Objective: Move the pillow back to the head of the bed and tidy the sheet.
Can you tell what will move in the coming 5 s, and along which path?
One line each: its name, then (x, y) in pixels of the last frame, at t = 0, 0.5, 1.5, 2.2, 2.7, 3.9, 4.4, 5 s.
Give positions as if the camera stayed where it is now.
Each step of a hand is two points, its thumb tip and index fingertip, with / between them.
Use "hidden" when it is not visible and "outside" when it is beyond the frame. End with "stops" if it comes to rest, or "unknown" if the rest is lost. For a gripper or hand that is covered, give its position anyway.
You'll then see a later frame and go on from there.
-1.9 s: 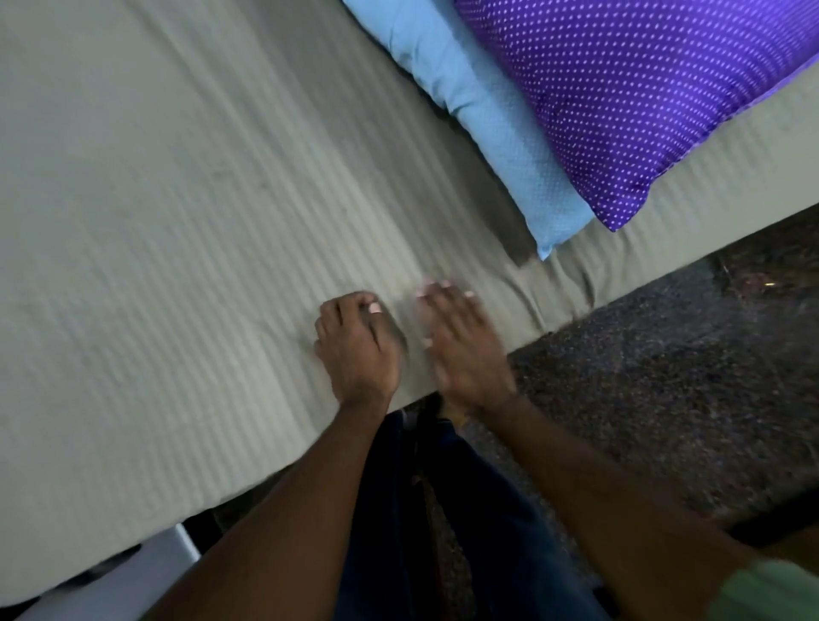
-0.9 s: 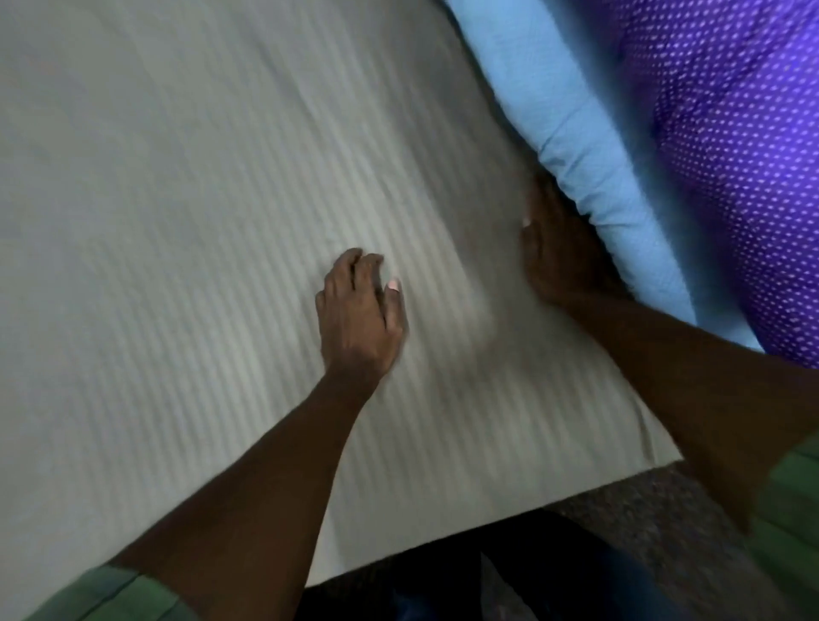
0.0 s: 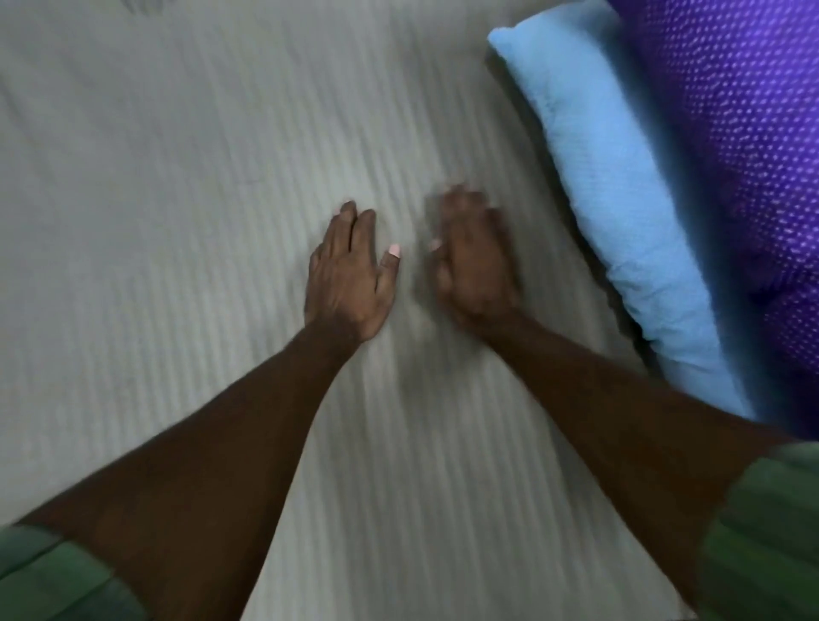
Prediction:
purple polka-dot pillow: (749, 166) (749, 166) (749, 166) (749, 166) (749, 166) (779, 182) (758, 195) outside
light blue pillow: (633, 230) (633, 230) (633, 230) (633, 230) (633, 230) (818, 207) outside outside
left hand: (391, 246)/(366, 212) (389, 175)/(356, 151) (384, 32)/(355, 33) (435, 247)/(430, 217) (579, 274)/(556, 257) outside/(640, 272) outside/(647, 264) outside
right hand: (432, 243)/(448, 196) (470, 144)/(486, 97) (440, 21)/outside (435, 260)/(448, 208) (609, 298)/(603, 259) outside outside outside

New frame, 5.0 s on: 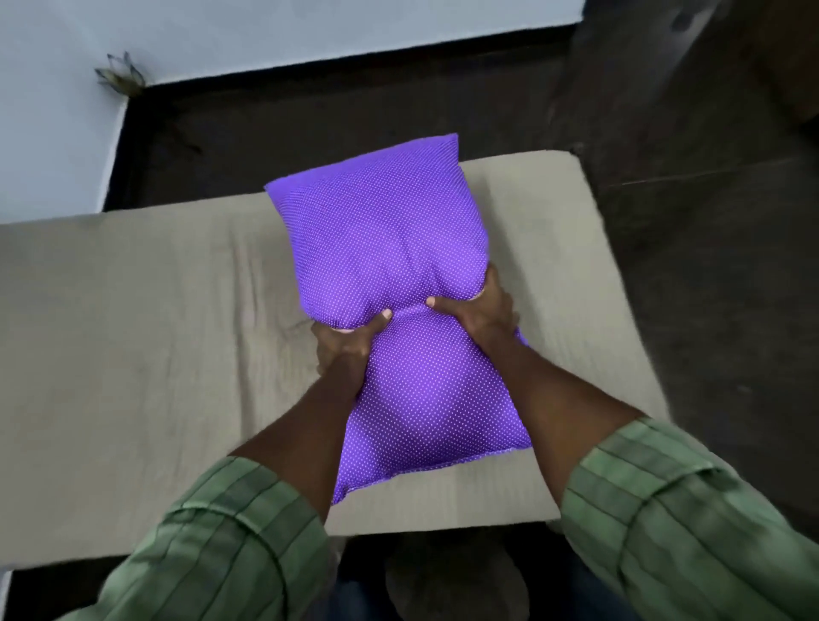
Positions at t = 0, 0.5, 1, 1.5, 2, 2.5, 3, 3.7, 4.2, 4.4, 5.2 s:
purple polka-dot pillow: (403, 307) (562, 320) (583, 306) stops
light blue pillow: (439, 284) (477, 222) (491, 297) (505, 368) stops
beige striped bed sheet: (250, 365) (250, 365) (250, 365) (250, 365) (250, 365) (250, 365) (250, 365) (250, 365) (250, 365) (334, 356) (344, 354)
left hand: (392, 307)/(326, 313) (575, 324)/(506, 307) (614, 332)/(608, 290) (512, 391)/(528, 340) (167, 480)/(178, 421) (22, 494)/(43, 442) (83, 508)/(108, 472) (218, 516)/(210, 495) (275, 532)/(282, 515) (282, 526)/(285, 514) (343, 522)/(349, 503)
right hand: (425, 294)/(483, 261) (620, 306)/(683, 277) (654, 329)/(664, 274) (556, 371)/(567, 321) (212, 477)/(227, 421) (63, 463)/(91, 416) (95, 503)/(124, 464) (284, 510)/(294, 478) (360, 516)/(363, 518) (372, 527)/(352, 545) (425, 524)/(409, 545)

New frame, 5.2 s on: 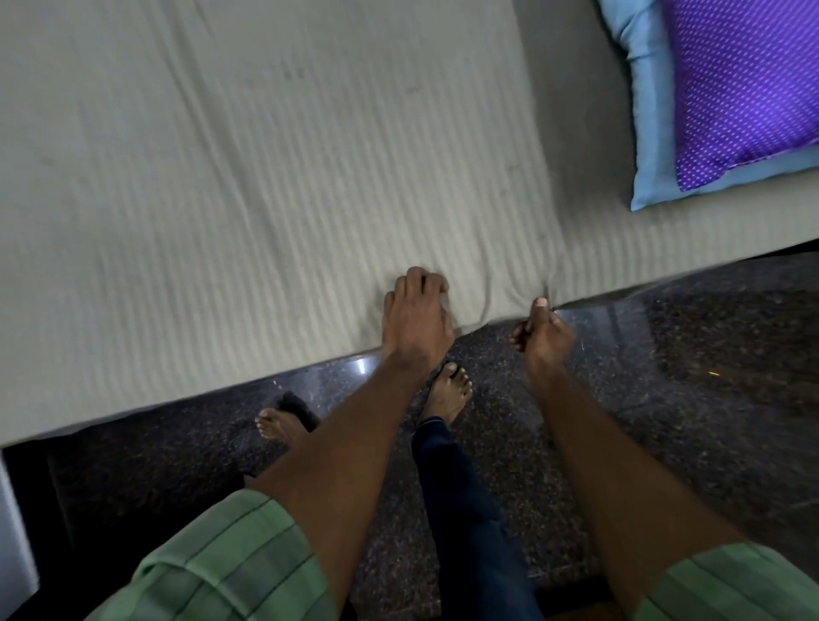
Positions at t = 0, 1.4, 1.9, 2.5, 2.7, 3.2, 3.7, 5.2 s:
beige striped bed sheet: (346, 160) (334, 177) stops
left hand: (436, 314)/(438, 290) (314, 271)/(306, 252) (282, 198)/(279, 187) (265, 147)/(251, 136) (262, 95)/(250, 78) (225, 68)/(214, 60) (230, 20)/(219, 15) outside
right hand: (539, 302)/(525, 328) (301, 305)/(296, 254) (390, 173)/(416, 142) (391, 107)/(416, 78) (236, 146)/(239, 98) (369, 16)/outside outside outside

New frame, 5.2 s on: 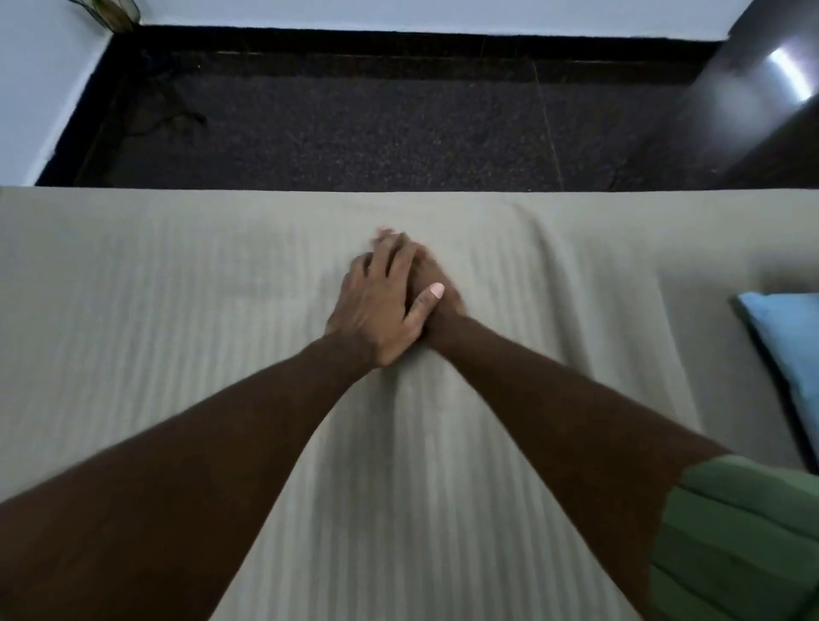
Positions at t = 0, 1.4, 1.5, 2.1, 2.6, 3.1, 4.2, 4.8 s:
beige striped bed sheet: (409, 410) (409, 410) (409, 410) (409, 410) (409, 410) (409, 410) outside outside
left hand: (433, 283)/(412, 243) (572, 396)/(552, 372) (571, 419)/(553, 392) (653, 617)/(625, 560) outside outside outside outside
right hand: (395, 280)/(397, 239) (640, 379)/(659, 338) (682, 384)/(707, 352) (789, 582)/(813, 537) outside outside outside outside

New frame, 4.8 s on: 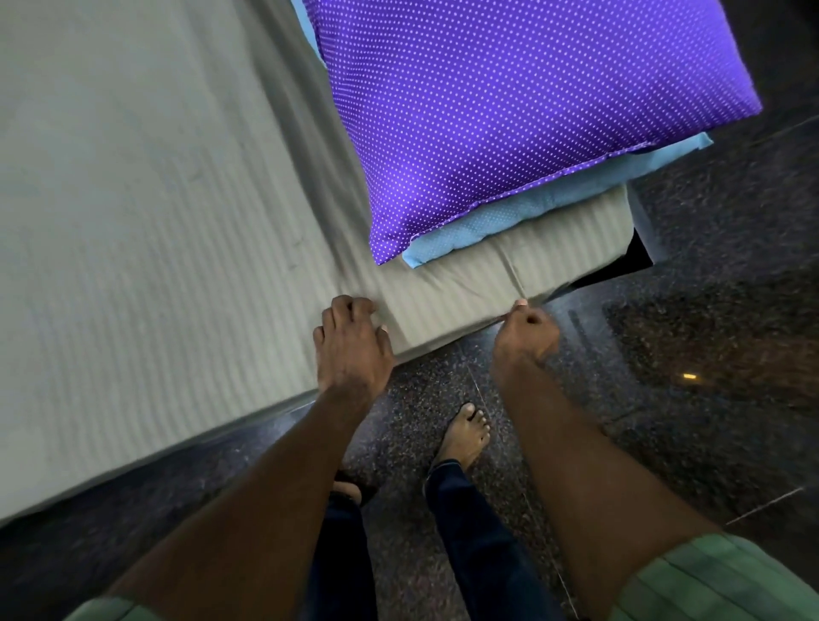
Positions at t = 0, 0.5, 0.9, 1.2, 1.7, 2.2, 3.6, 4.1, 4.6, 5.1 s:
purple polka-dot pillow: (518, 90) (518, 90) (518, 90) (518, 90) (518, 90) (518, 90) (518, 90) (440, 53) (402, 4) (58, 113)
light blue pillow: (537, 201) (537, 201) (537, 201) (537, 201) (537, 201) (537, 201) (537, 201) (307, 155) (44, 102) outside
beige striped bed sheet: (179, 224) (169, 239) (176, 241) (177, 240) (155, 240) (105, 208) stops
left hand: (378, 331)/(368, 310) (355, 335)/(348, 315) (400, 347)/(381, 323) (402, 339)/(385, 322) (380, 353)/(372, 325) (332, 311)/(330, 298) outside (451, 18)/(352, 86) outside outside
right hand: (521, 298)/(505, 311) (479, 301)/(474, 328) (520, 312)/(504, 329) (481, 309)/(466, 334) (501, 308)/(492, 328) (423, 298)/(430, 268) outside outside outside outside

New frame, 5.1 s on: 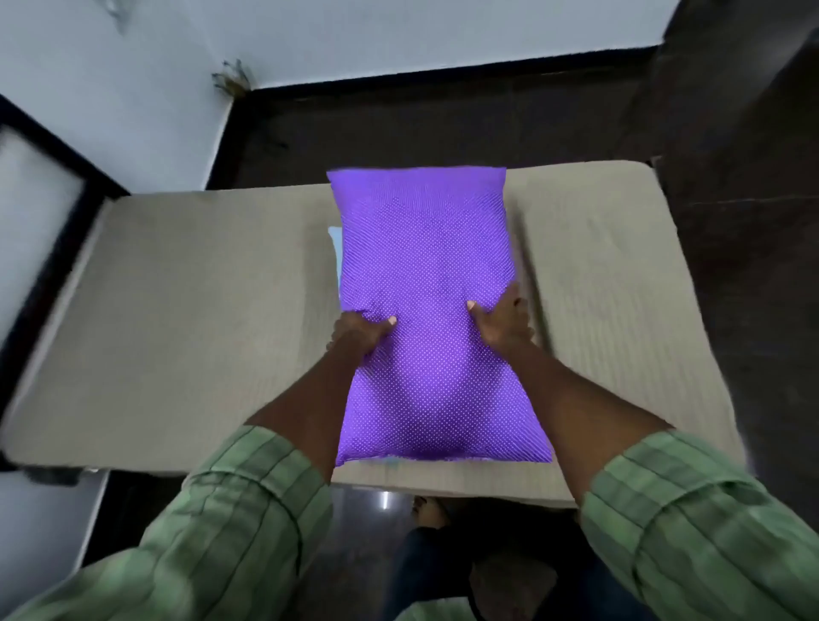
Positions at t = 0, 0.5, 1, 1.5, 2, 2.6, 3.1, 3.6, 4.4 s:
light blue pillow: (337, 256) (463, 352) stops
beige striped bed sheet: (294, 327) (294, 327) (294, 327) (294, 327) (553, 358) (557, 345) (557, 329) stops
left hand: (406, 318)/(361, 322) (415, 360)/(419, 325) (558, 391)/(555, 365) (614, 441)/(605, 438) (662, 485)/(638, 477) (662, 493)/(663, 494) (577, 418)/(576, 423) (555, 358)/(552, 354) (541, 287)/(528, 285)
right hand: (464, 301)/(513, 280) (445, 356)/(450, 324) (567, 391)/(580, 364) (614, 437)/(609, 405) (654, 443)/(651, 412) (692, 460)/(679, 426) (581, 409)/(572, 385) (571, 371)/(584, 347) (536, 304)/(545, 287)

